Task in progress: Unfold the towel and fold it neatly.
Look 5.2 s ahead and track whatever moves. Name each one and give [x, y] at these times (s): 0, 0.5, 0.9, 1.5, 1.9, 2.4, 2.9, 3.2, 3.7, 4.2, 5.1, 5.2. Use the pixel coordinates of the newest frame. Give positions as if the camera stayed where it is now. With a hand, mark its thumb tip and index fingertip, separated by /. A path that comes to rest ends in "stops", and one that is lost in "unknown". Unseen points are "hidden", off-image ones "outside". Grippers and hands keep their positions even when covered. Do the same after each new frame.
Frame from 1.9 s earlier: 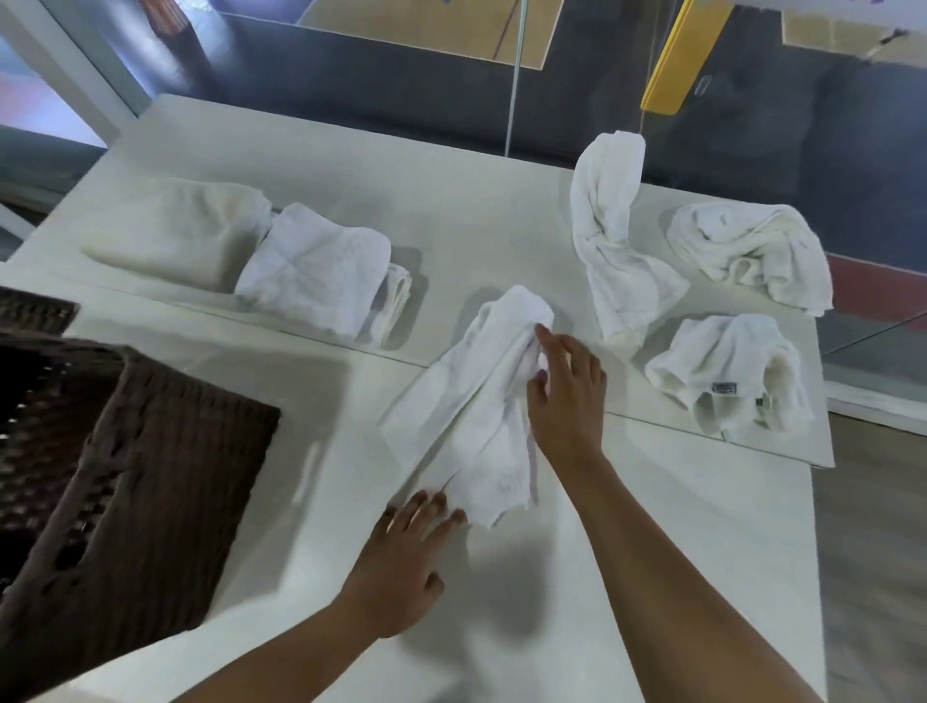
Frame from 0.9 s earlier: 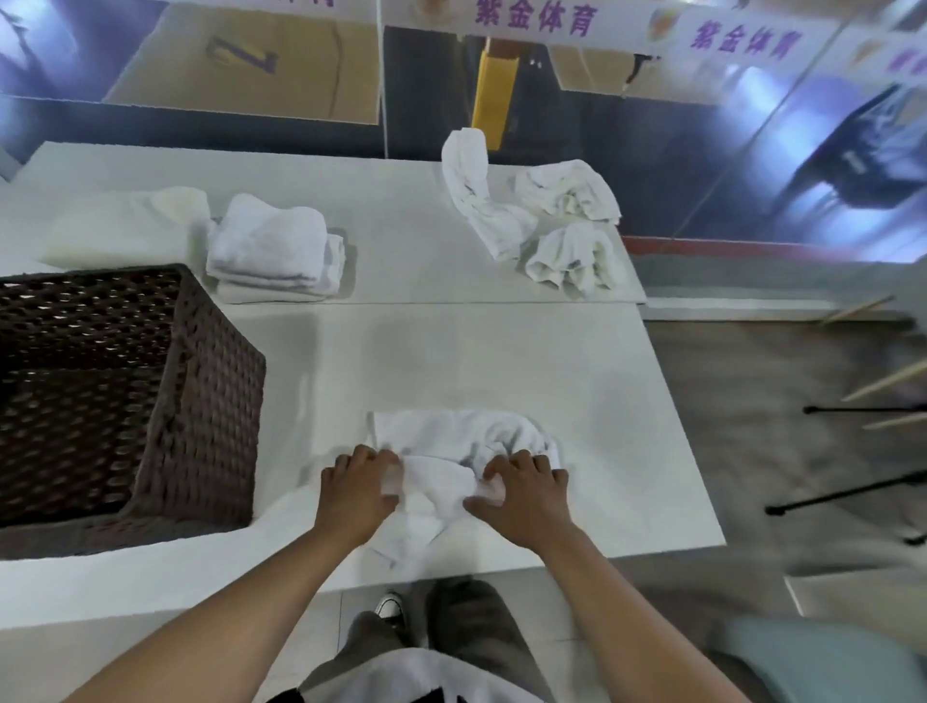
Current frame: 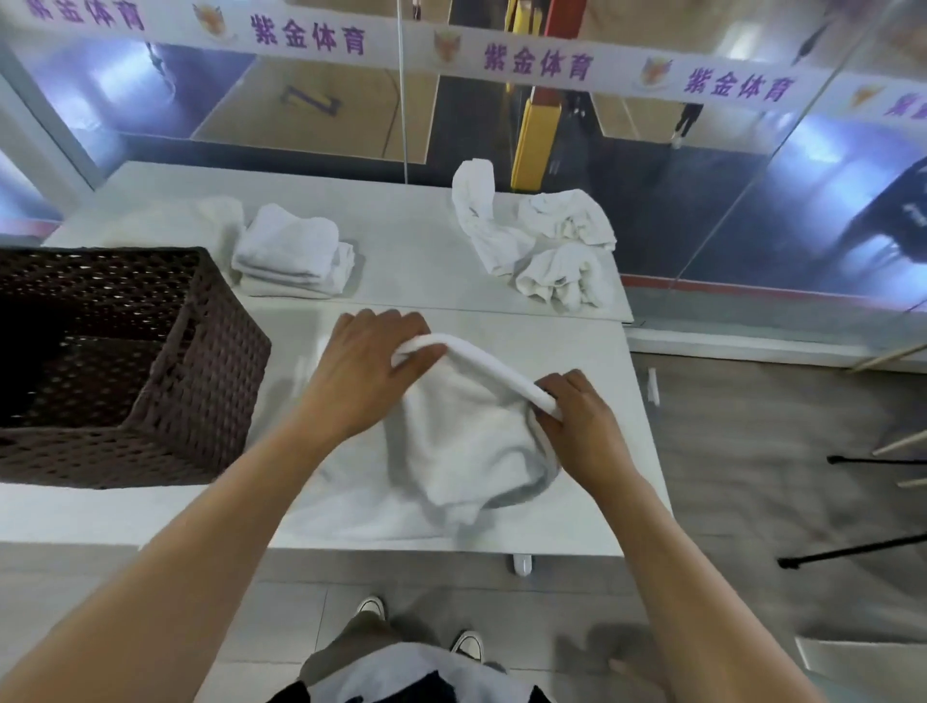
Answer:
white towel: [456, 435] [466, 361] [501, 360] [570, 268] [518, 445] [498, 465] [487, 455] [500, 459] [540, 464] [544, 467] [425, 468] [394, 462]
left hand: [436, 344]/[420, 353] [331, 211]/[318, 219] [252, 199]/[265, 196] [196, 199]/[236, 175] [274, 486]/[306, 473] [277, 513]/[299, 509] [412, 514]/[405, 488] [646, 528]/[634, 486] [680, 551]/[691, 537] [679, 556]/[672, 583] [314, 589]/[339, 586] [266, 583]/[292, 582]
right hand: [541, 409]/[539, 403] [709, 414]/[690, 399] [803, 315]/[785, 310] outside [745, 509]/[736, 490] [744, 543]/[736, 531] [658, 492]/[653, 478] [638, 496]/[632, 484] [691, 463]/[672, 488] [671, 404]/[674, 412] [438, 275]/[441, 269] [398, 278]/[402, 271]

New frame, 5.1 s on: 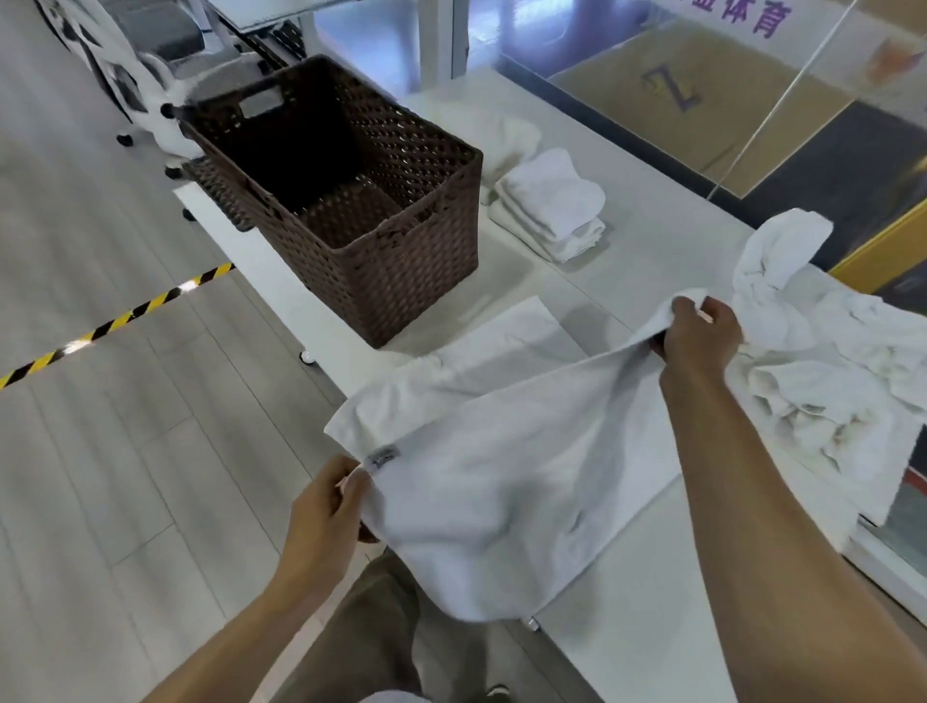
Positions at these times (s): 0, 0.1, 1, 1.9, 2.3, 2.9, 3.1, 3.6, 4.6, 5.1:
white towel: [507, 464] [487, 434] [491, 412] [450, 469] [459, 467] [496, 417] [504, 410] [508, 412] [537, 396] [545, 416]
left hand: [354, 473]/[371, 488] [333, 437]/[348, 453] [361, 408]/[352, 419] [319, 428]/[325, 413] [322, 434]/[345, 410] [438, 309]/[422, 325] [461, 304]/[451, 319] [470, 336]/[470, 328] [505, 392]/[518, 362] [490, 397]/[499, 372]
right hand: [668, 301]/[675, 297] [623, 278]/[633, 274] [544, 540]/[535, 556] [494, 630]/[522, 618] [532, 633]/[539, 622] [630, 506]/[608, 527] [638, 479]/[619, 495] [601, 435]/[626, 431] [601, 391]/[616, 364] [473, 507]/[499, 461]

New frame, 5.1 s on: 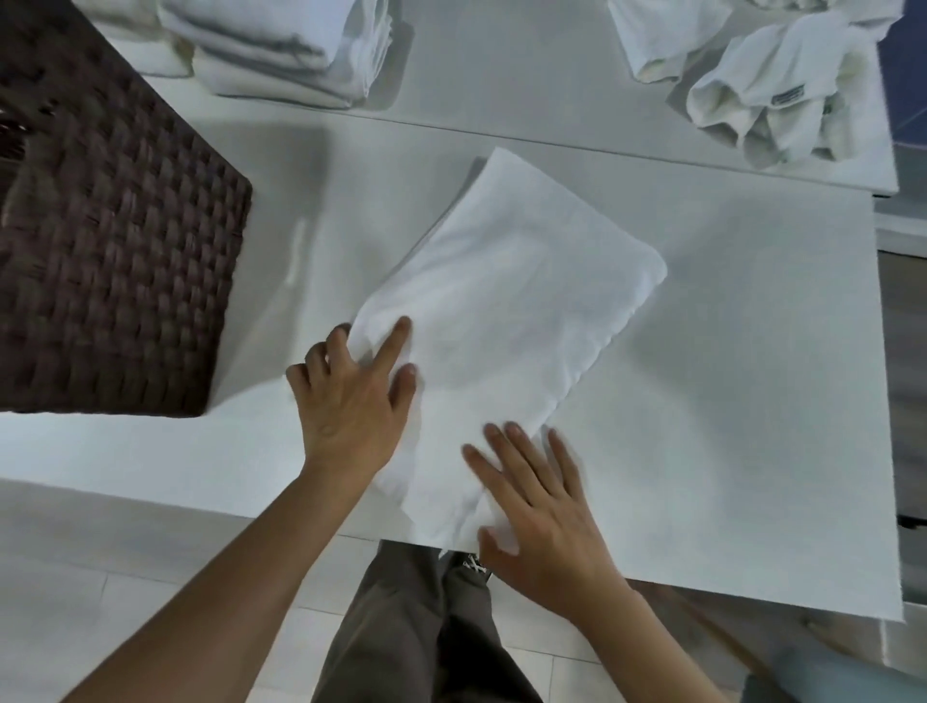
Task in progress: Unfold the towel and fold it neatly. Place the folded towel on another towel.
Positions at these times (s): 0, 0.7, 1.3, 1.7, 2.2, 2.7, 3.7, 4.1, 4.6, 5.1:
white towel: [492, 341] [477, 417] [512, 417] [511, 392] [498, 400] [504, 395] [483, 218] [489, 57] outside outside
white towel: [663, 32] [663, 32] [663, 32] [663, 32] [663, 32] [663, 32] [663, 32] [663, 32] [663, 32] outside
left hand: [405, 368]/[393, 324] [371, 502]/[399, 467] [425, 471]/[415, 431] [426, 424]/[429, 404] [420, 436]/[393, 383] [451, 436]/[479, 371] [433, 335]/[422, 266] [426, 179]/[441, 139] [472, 61]/outside [471, 92]/[468, 35]
right hand: [485, 522]/[478, 445] [537, 534]/[521, 504] [604, 465]/[611, 421] [597, 422]/[602, 417] [580, 368]/[599, 417] [603, 418]/[638, 438] [499, 321]/[500, 264] [527, 136]/[519, 83] [510, 21]/outside [613, 88]/[624, 63]

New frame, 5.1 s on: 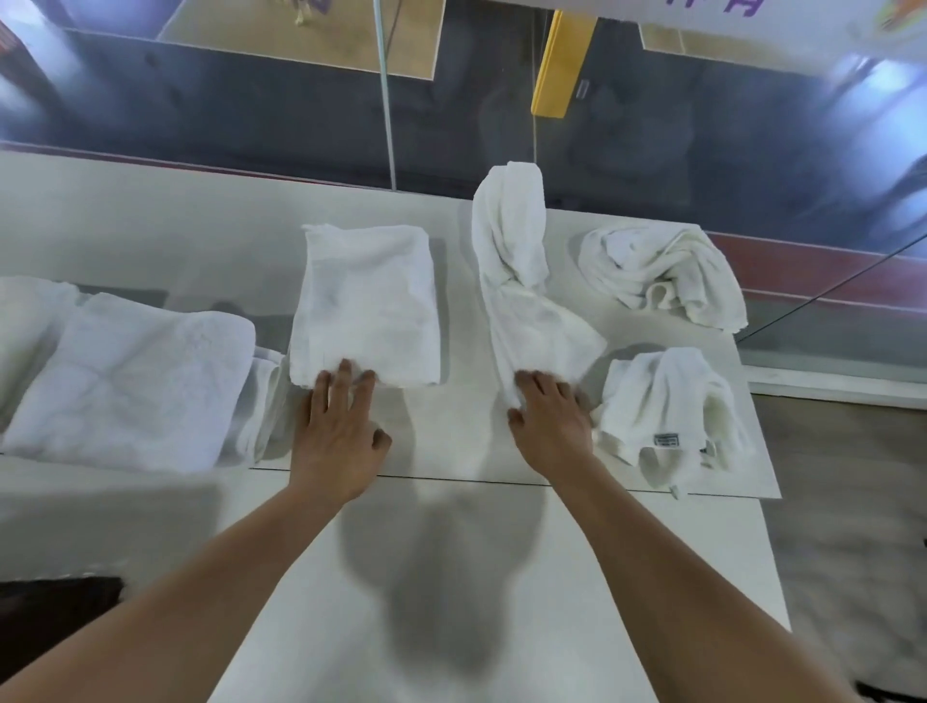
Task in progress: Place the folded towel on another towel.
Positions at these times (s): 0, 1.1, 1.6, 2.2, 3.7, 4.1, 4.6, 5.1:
white towel: [524, 290] [420, 692] outside outside outside outside outside outside
left hand: [373, 439]/[368, 382] outside outside unknown
right hand: [513, 415]/[521, 384] outside/[407, 648] outside unknown

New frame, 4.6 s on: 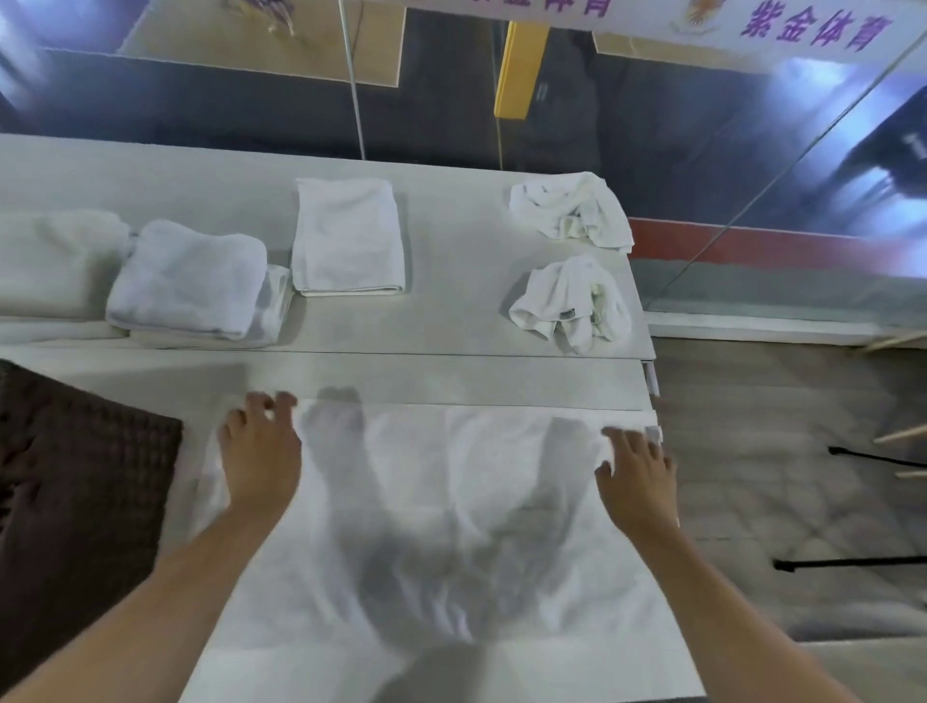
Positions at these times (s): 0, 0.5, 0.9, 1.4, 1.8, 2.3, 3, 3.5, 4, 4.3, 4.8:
white towel: [442, 522] [424, 498] [433, 499] [476, 528] [501, 559] [503, 555] [533, 587] [606, 635] [479, 603] [398, 569] [399, 561]
left hand: [276, 461]/[277, 425] [329, 469]/[306, 428] [459, 578]/[458, 522] outside/[635, 686] outside outside/[601, 686] outside outside outside [279, 652]/[296, 670] [276, 650]/[255, 644]
right hand: [600, 481]/[602, 444] [570, 541]/[576, 488] [580, 537]/[576, 492] [659, 533]/[640, 489] [669, 575]/[649, 555] [679, 537]/[664, 500] [709, 501]/[692, 489] [709, 427]/[691, 425] [441, 384]/[440, 391] [359, 398]/[353, 407] [365, 490]/[353, 462]

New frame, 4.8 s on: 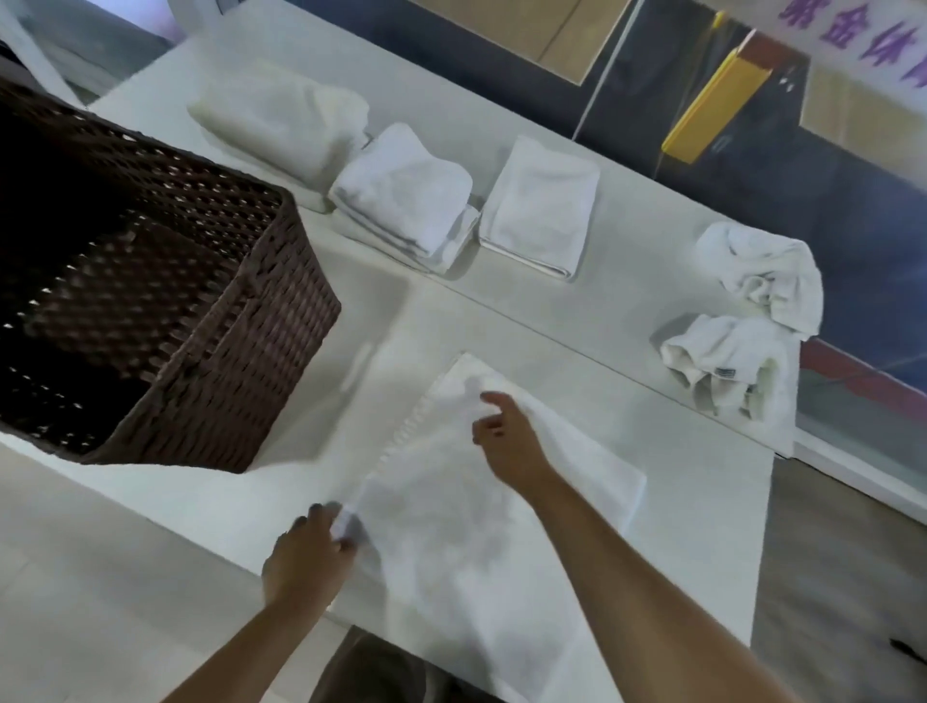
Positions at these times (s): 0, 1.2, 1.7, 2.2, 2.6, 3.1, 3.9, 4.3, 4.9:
white towel: [485, 522] [470, 613] [479, 574] [488, 535] [496, 513] [488, 506] [495, 497] [497, 498] [487, 447]
left hand: [350, 539]/[335, 525] [306, 608]/[318, 591] [352, 527]/[350, 536] [389, 444]/[374, 466] [406, 412]/[397, 415] [436, 548]/[457, 499] [418, 604]/[473, 543] [453, 580]/[471, 546] [443, 432]/[440, 416]
right hand: [480, 442]/[478, 412] outside [613, 669]/[602, 689] [635, 568]/[617, 583] [627, 524]/[618, 543] [531, 526]/[536, 481] [560, 566]/[571, 531] [557, 569]/[541, 552] [536, 442]/[544, 417]

